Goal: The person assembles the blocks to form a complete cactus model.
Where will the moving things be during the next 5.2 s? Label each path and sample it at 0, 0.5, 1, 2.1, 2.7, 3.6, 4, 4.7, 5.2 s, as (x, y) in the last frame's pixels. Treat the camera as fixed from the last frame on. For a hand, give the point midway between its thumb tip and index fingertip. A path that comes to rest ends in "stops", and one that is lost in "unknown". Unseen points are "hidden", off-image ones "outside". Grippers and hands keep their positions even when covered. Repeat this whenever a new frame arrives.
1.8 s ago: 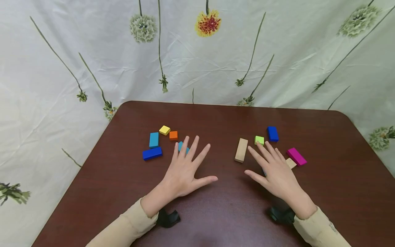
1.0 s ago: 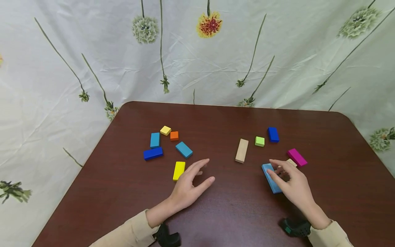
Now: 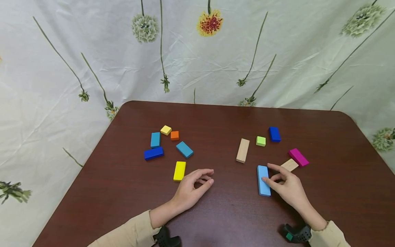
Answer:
long light blue block: (264, 180) (253, 182) (239, 185) (227, 187) (223, 193) stops
left hand: (205, 176) (206, 177) (208, 178) (208, 179) (212, 197) (213, 202) stops
right hand: (256, 172) (245, 173) (231, 175) (220, 186) (215, 195) (219, 205) (221, 197) (236, 152) (235, 151)

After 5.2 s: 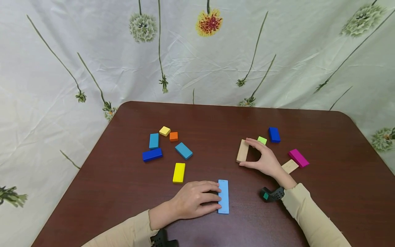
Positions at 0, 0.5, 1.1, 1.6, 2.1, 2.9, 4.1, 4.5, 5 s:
long natural wood block: (243, 151) (235, 153) (226, 161) (223, 166) (223, 170) stops
right hand: (234, 152) (227, 156) (217, 163) (216, 167) (216, 172) (216, 174) (255, 140) (256, 142) (248, 141)

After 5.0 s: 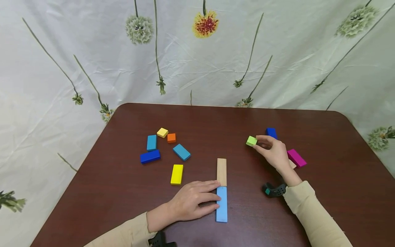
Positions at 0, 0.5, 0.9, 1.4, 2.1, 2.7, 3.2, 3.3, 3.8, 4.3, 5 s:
small lime green block: (252, 141) (232, 144) (224, 148) (223, 151) stops
right hand: (246, 142) (228, 144) (220, 148) (217, 150) (216, 151) (216, 152) (220, 148) (223, 145) (251, 130) (264, 132) (265, 136)

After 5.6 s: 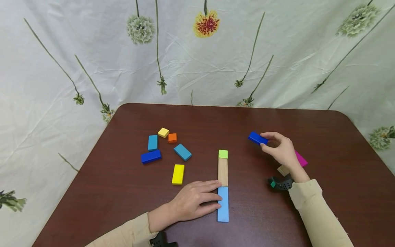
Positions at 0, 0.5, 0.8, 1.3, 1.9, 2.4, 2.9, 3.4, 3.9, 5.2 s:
dark blue block: (258, 139) (242, 159) (239, 164) stops
magenta block: (300, 158) (300, 158) (300, 158) (300, 158) (300, 158) (300, 158) (300, 158) (300, 158) (298, 158) (297, 147)
right hand: (253, 140) (238, 160) (234, 164) (232, 165) (232, 165) (244, 155) (278, 144) (292, 148) (289, 156) (287, 145)

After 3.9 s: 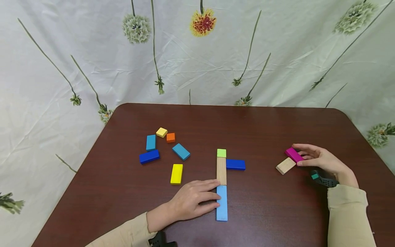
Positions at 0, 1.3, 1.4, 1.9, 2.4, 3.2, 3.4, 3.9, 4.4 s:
magenta block: (295, 156) (294, 145) (293, 142) (281, 132) (264, 133) (247, 147) (246, 148) stops
right hand: (287, 154) (285, 143) (284, 140) (272, 131) (255, 131) (236, 145) stops

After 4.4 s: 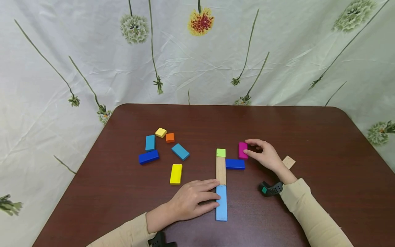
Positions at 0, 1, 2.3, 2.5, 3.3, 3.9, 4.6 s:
short natural wood block: (287, 164) (287, 164) (287, 164) (287, 164) (284, 160) (282, 156) (280, 153)
right hand: (237, 146) (236, 148) (276, 151) (278, 155) (276, 155) (272, 154) (270, 151)

